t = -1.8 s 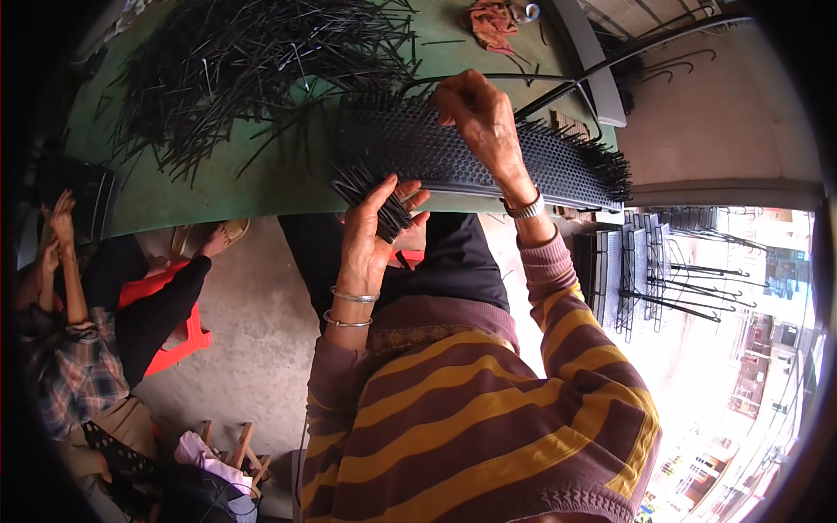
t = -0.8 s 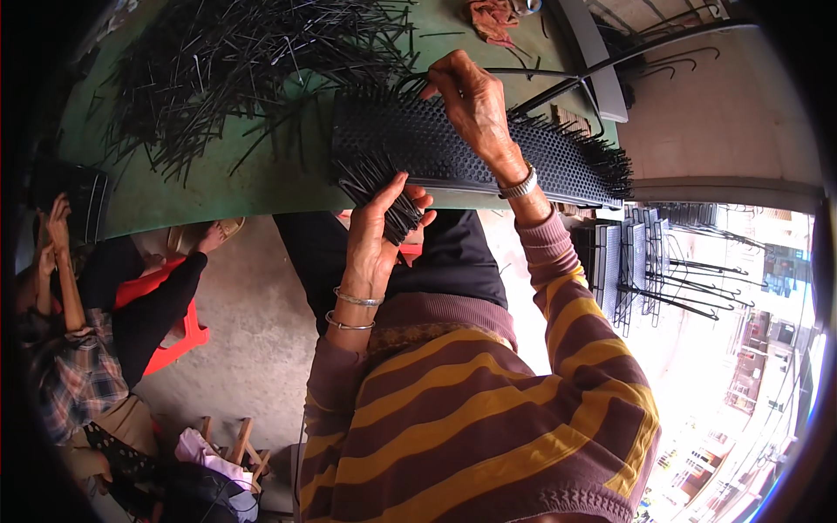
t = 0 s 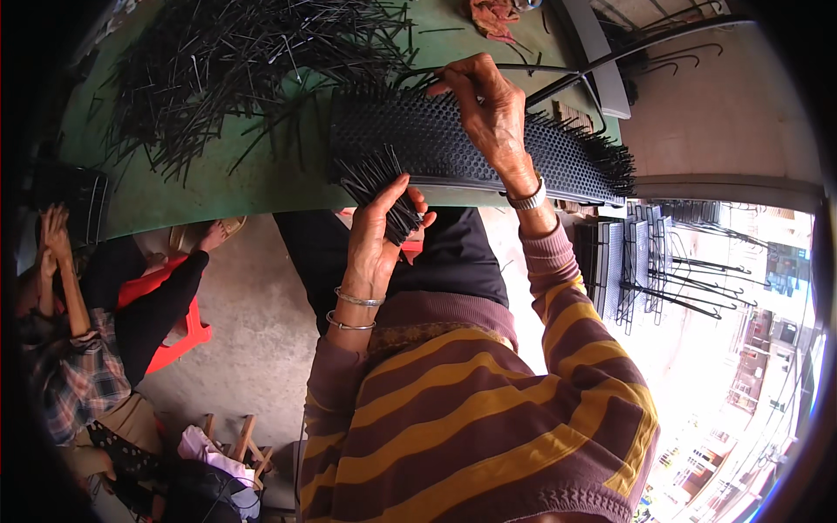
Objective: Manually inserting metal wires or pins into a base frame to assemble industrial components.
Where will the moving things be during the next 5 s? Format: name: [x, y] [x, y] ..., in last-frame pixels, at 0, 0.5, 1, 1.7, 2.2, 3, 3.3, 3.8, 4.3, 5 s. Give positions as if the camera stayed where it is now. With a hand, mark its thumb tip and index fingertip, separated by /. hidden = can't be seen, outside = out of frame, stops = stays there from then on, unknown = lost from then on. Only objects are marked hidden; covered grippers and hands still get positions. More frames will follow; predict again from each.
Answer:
bundle of black wire pins: [383, 191] [389, 191] [388, 192] [385, 187] [387, 189] [392, 189] [384, 194] [391, 193] [395, 190] [400, 191]
single black wire pin: [425, 93] [421, 93] [417, 95] [405, 85] hidden hidden hidden hidden hidden hidden
single black wire pin: hidden hidden hidden hidden hidden [419, 155] [447, 112] [431, 94] [426, 86] [421, 90]
left hand: [401, 176]/[409, 182] [408, 177]/[416, 184] [406, 174]/[414, 178] [405, 173]/[411, 179] [411, 175]/[419, 178] [417, 176]/[421, 175] [403, 174]/[409, 173] [412, 178]/[418, 176] [415, 179]/[418, 178] [421, 181]/[425, 181]
right hand: [448, 78]/[450, 77] [441, 75]/[441, 74] [431, 78]/[431, 78] [415, 81]/[411, 74] [414, 150]/[411, 147] [427, 147]/[423, 147] [465, 92]/[463, 92] [447, 71]/[447, 69] [436, 75]/[434, 70] [433, 84]/[432, 80]

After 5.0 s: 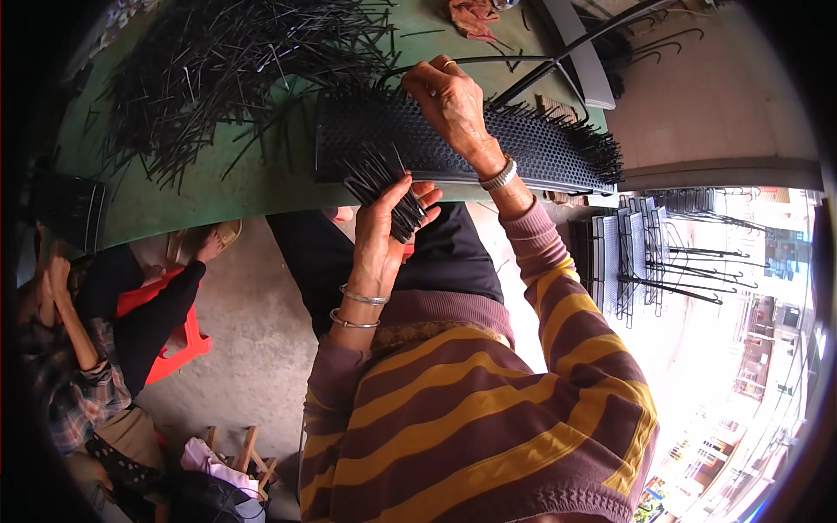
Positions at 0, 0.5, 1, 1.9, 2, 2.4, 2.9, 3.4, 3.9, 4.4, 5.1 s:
left hand: [405, 177]/[410, 177] [407, 179]/[414, 178] [412, 180]/[420, 188] [411, 176]/[417, 177] [411, 173]/[416, 175] [410, 175]/[416, 181] [409, 171]/[416, 178] [407, 169]/[413, 171] [412, 163]/[419, 164] [411, 162]/[416, 161] [418, 166]/[427, 166]
right hand: [413, 83]/[412, 79] [417, 91]/[414, 84] [416, 91]/[410, 81] [406, 91]/[410, 93] [406, 90]/[410, 90] [406, 91]/[404, 85] [405, 89]/[405, 85] [421, 100]/[417, 88] [458, 82]/[459, 81] [448, 82]/[446, 79] [426, 85]/[429, 81]

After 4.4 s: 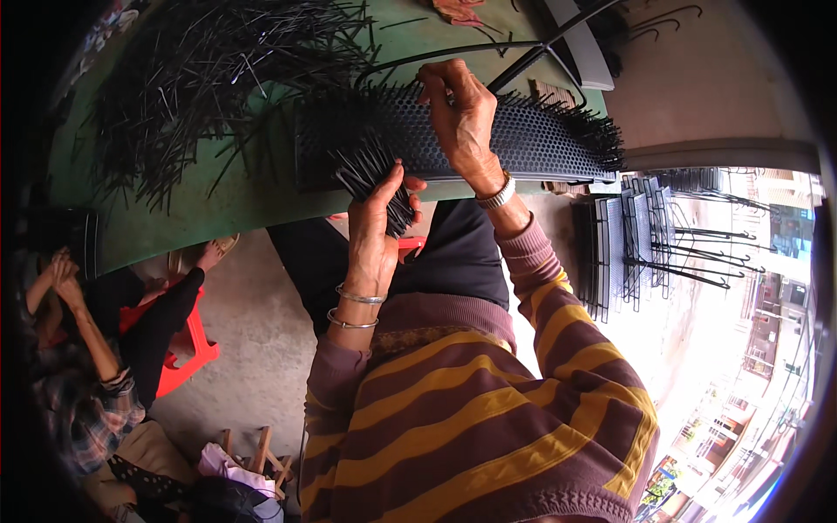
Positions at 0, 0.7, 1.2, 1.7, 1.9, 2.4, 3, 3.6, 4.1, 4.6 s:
single black wire pin: hidden hidden [404, 145] [416, 137] [434, 117] [423, 89] [413, 89] [410, 86] [408, 80] [409, 87]
left hand: [398, 166]/[404, 163] [404, 169]/[415, 168] [409, 175]/[419, 177] [404, 167]/[410, 175] [400, 169]/[405, 176] [397, 176]/[403, 181] [406, 176]/[411, 183] [412, 182]/[419, 189] stops
right hand: [431, 76]/[429, 73] [408, 81]/[412, 76] [408, 129]/[403, 124] [425, 101]/[426, 104] [448, 81]/[448, 83] [433, 70]/[434, 67] [424, 69]/[423, 66] [420, 68]/[418, 68] [419, 62]/[415, 60] [420, 81]/[419, 78]

